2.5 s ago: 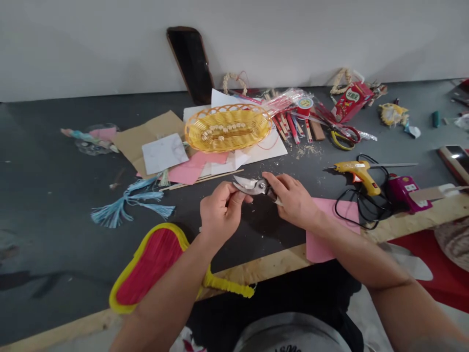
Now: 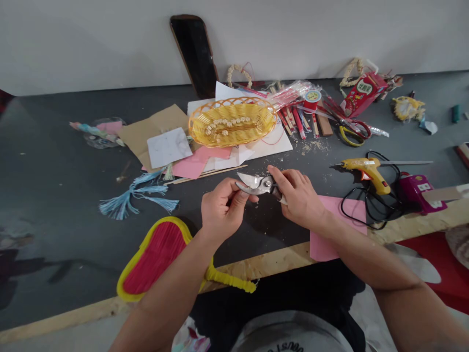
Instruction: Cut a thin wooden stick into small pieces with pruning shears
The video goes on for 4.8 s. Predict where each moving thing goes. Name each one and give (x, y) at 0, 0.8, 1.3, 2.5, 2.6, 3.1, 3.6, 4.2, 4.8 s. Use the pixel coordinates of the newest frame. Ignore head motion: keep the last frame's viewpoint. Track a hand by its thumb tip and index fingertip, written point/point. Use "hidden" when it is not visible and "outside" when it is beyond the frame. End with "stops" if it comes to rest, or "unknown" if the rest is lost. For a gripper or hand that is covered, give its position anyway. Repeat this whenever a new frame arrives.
pruning shears with red and white handles: (267, 184) (267, 183) (266, 185) (290, 160) (290, 161) (296, 167) stops
red fan with yellow rim and handle: (156, 258) (156, 258) (156, 258) (156, 258) (156, 258) (156, 258) (154, 272) (163, 273) (148, 273)
left hand: (249, 188)/(249, 194) (249, 189)/(252, 194) (248, 189)/(251, 196) (256, 185)/(254, 185) (248, 181)/(251, 182) (209, 184)/(218, 180) (203, 212)/(211, 207) (200, 225)/(205, 223) (179, 230)/(175, 237)
right hand: (284, 197)/(266, 167) (281, 195)/(266, 166) (284, 199)/(265, 171) (289, 172)/(296, 154) (292, 168)/(295, 153) (226, 124)/(207, 121) (219, 119)/(213, 121) (213, 125)/(212, 124) (250, 167)/(253, 172)

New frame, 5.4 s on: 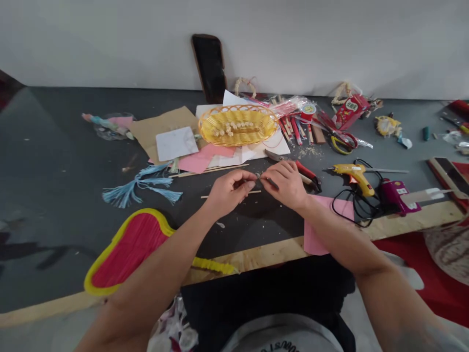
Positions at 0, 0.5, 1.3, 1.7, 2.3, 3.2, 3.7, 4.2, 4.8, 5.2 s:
pruning shears with red and white handles: (296, 167) (296, 167) (296, 167) (291, 163) (282, 166) (263, 171) (264, 172) (263, 169) (294, 146) (291, 149)
left hand: (256, 182)/(256, 181) (259, 187)/(256, 193) (261, 190)/(257, 192) (255, 184)/(254, 186) (246, 175)/(242, 175) (242, 173)/(238, 174) (244, 174)/(239, 177) (242, 172)/(240, 175) (248, 181)/(247, 184) (251, 192)/(249, 189)
right hand: (263, 177)/(262, 181) (263, 186)/(256, 188) (264, 186)/(260, 188) (287, 166)/(290, 163) (280, 175)/(287, 176) (278, 181)/(269, 177) (278, 179)/(274, 182) (278, 180)/(269, 176) (296, 160)/(290, 153) (296, 165)/(290, 160)

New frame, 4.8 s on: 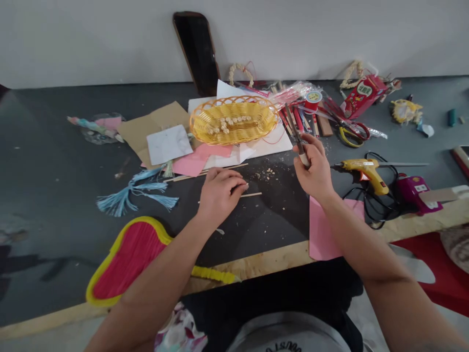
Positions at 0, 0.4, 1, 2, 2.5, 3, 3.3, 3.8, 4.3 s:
pruning shears with red and white handles: (298, 143) (293, 146) (304, 145) (306, 154) (306, 154) (301, 146) (302, 147) (321, 126) (259, 173)
thin wooden stick: (231, 198) (231, 197) (216, 189) (229, 188) (228, 189) (225, 190) (223, 187) (195, 186) (195, 186)
left hand: (247, 183)/(247, 185) (251, 194)/(249, 190) (243, 183)/(245, 182) (252, 189)/(253, 190) (253, 192)/(257, 194) (255, 191)/(256, 191) (249, 186)/(252, 186) (238, 179)/(241, 179) (228, 178)/(227, 180)
right hand: (299, 158)/(293, 150) (300, 162)/(293, 157) (303, 160)/(303, 152) (261, 186)/(257, 188) (265, 191)/(261, 198) (292, 163)/(295, 159) (305, 163)/(308, 161) (301, 155)/(311, 150) (280, 184)/(264, 174)

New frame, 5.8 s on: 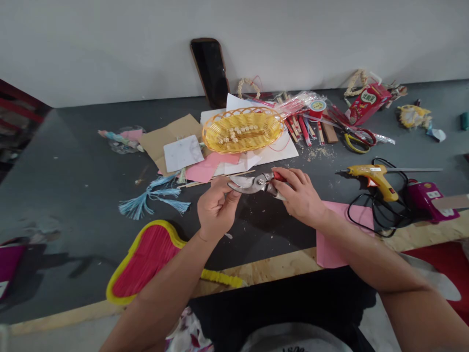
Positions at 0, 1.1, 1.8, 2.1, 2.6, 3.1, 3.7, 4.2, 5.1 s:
pruning shears with red and white handles: (265, 183) (311, 142) (305, 157) stops
left hand: (239, 189)/(239, 196) (252, 189)/(253, 190) (254, 195)/(256, 189) (256, 193)/(258, 188) (258, 195)/(261, 192) (265, 201)/(268, 200) (270, 199)/(269, 203) (266, 199)/(263, 197) (259, 189)/(258, 198)
right hand: (281, 190)/(267, 183) (305, 165)/(307, 146) (275, 179)/(270, 177) (278, 179)/(272, 177) (277, 177)/(274, 179) (279, 175)/(275, 179) (268, 197)/(255, 195) (267, 198)/(257, 195) (343, 139)/(339, 136)

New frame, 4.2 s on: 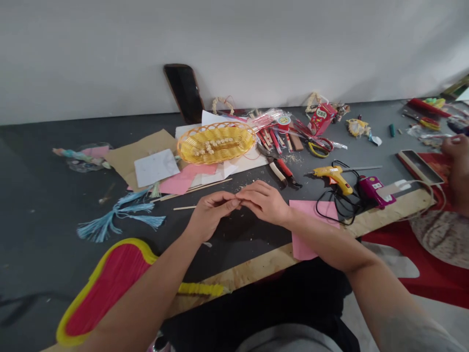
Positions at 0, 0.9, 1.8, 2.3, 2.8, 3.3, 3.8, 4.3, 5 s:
scissors with yellow and red handles: (317, 145) hidden (315, 138) (314, 135) (312, 134) (310, 134) (293, 159) (262, 195) (252, 204)
left hand: (241, 203)/(240, 203) (235, 195)/(235, 204) (238, 200)/(237, 200) stops
right hand: (243, 202)/(233, 200) (305, 147)/(303, 145) (316, 144)/(323, 126) (306, 131)/(314, 122) unknown

